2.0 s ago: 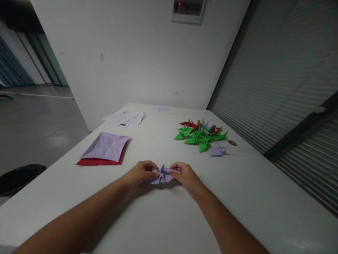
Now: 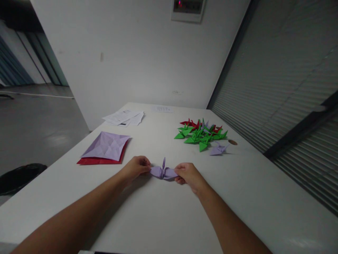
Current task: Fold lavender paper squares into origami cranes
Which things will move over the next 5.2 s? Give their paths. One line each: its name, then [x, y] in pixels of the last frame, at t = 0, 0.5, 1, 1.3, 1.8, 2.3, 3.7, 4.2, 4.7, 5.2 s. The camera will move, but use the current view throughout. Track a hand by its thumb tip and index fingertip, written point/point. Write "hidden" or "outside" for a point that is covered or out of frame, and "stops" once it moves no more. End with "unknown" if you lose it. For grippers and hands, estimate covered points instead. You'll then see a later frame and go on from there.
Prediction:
left hand: [153, 169]/[150, 166] [149, 164]/[147, 163] [149, 171]/[150, 160] [154, 180]/[154, 158] [158, 181]/[158, 161] [157, 181]/[158, 162] [158, 180]/[159, 163] [157, 181]/[158, 163] [157, 181]/[157, 163] [155, 177]/[157, 164]
right hand: [174, 171]/[175, 171] [177, 168]/[178, 169] [177, 177]/[175, 161] [170, 184]/[170, 160] stops

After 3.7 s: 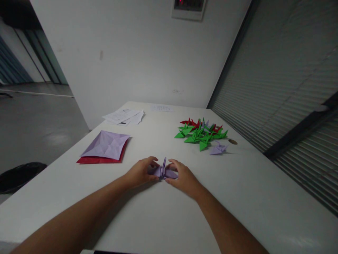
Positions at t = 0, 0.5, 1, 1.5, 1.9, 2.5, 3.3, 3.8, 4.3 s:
lavender origami crane: [163, 172] [163, 172] [163, 172] [163, 172] [163, 172] [163, 172] [160, 174] [160, 175] [159, 181]
left hand: [158, 179]/[159, 163] [157, 180]/[159, 163] [157, 180]/[157, 162] [155, 176]/[157, 164] [155, 173]/[157, 167] [151, 169]/[157, 160] [157, 170]/[156, 169] [157, 167]/[155, 170] [160, 171]/[157, 174]
right hand: [168, 181]/[167, 161] [167, 181]/[167, 161] [168, 182]/[168, 161] [169, 182]/[169, 161] [168, 183]/[168, 164] [167, 183]/[165, 169] [166, 187]/[163, 175] [169, 178]/[166, 167] [170, 176]/[164, 170]

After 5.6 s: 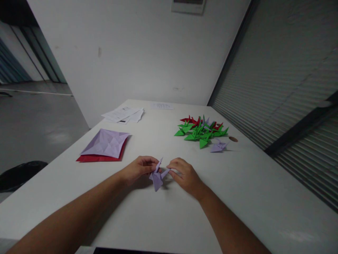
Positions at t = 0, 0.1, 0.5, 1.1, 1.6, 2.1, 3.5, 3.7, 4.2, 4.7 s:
lavender origami crane: [157, 177] [158, 177] [163, 173] [164, 169] [159, 173] [161, 172] [159, 175] stops
left hand: [157, 168]/[159, 165] [157, 170]/[160, 166] [161, 171]/[161, 165] [162, 173]/[165, 167] [151, 153]/[153, 156] [158, 170]/[161, 163] [160, 170]/[158, 171] stops
right hand: [170, 171]/[166, 170] [170, 171]/[165, 168] [173, 167]/[170, 159] [168, 170]/[165, 169] [168, 172]/[167, 173] [169, 171]/[168, 170] [171, 171]/[167, 171] [171, 171]/[167, 171] [172, 169]/[168, 168] [173, 168]/[171, 170]

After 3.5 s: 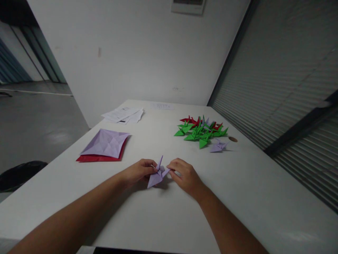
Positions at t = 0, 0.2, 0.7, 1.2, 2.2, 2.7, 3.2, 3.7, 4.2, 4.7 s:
lavender origami crane: [158, 175] [158, 175] [159, 175] [159, 174] [160, 168] [159, 167] [158, 168] stops
left hand: [160, 170]/[157, 171] [160, 170]/[157, 171] [159, 170]/[157, 171] [159, 170]/[158, 170] [159, 169]/[158, 166] [162, 173]/[163, 167] [161, 169]/[164, 167] [160, 169]/[166, 167] [163, 172]/[166, 168] [163, 173]/[166, 170]
right hand: [170, 171]/[166, 171] [171, 171]/[167, 171] [171, 169]/[167, 168] [172, 167]/[171, 170] [168, 169]/[167, 167] [165, 167]/[168, 165] [165, 169]/[169, 166] stops

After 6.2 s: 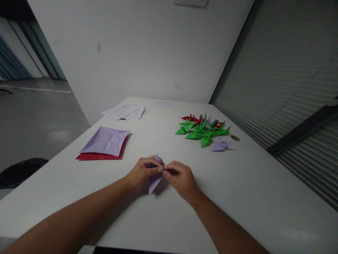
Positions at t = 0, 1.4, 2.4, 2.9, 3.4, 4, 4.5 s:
lavender origami crane: [156, 173] [156, 172] [162, 167] [162, 168] [162, 167] [162, 164] [162, 164]
left hand: [163, 170]/[162, 169] [163, 168]/[161, 167] [163, 170]/[163, 162] [164, 171]/[161, 165] [164, 170]/[161, 166] [163, 170]/[162, 162] [163, 169]/[162, 161]
right hand: [164, 171]/[162, 172] [165, 170]/[166, 175] [170, 163]/[171, 166] [171, 163]/[172, 166] [171, 163]/[171, 165] [170, 166]/[167, 158] [171, 169]/[167, 161]

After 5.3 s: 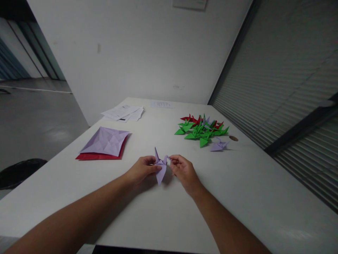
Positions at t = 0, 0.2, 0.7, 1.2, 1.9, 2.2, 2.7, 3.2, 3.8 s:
right hand: [169, 165]/[168, 159] [168, 164]/[168, 160] [169, 162]/[170, 164] [169, 164]/[170, 167] [167, 167]/[167, 169] [168, 165]/[168, 168] [168, 165]/[169, 168] [168, 165]/[169, 167] [170, 163]/[170, 164]

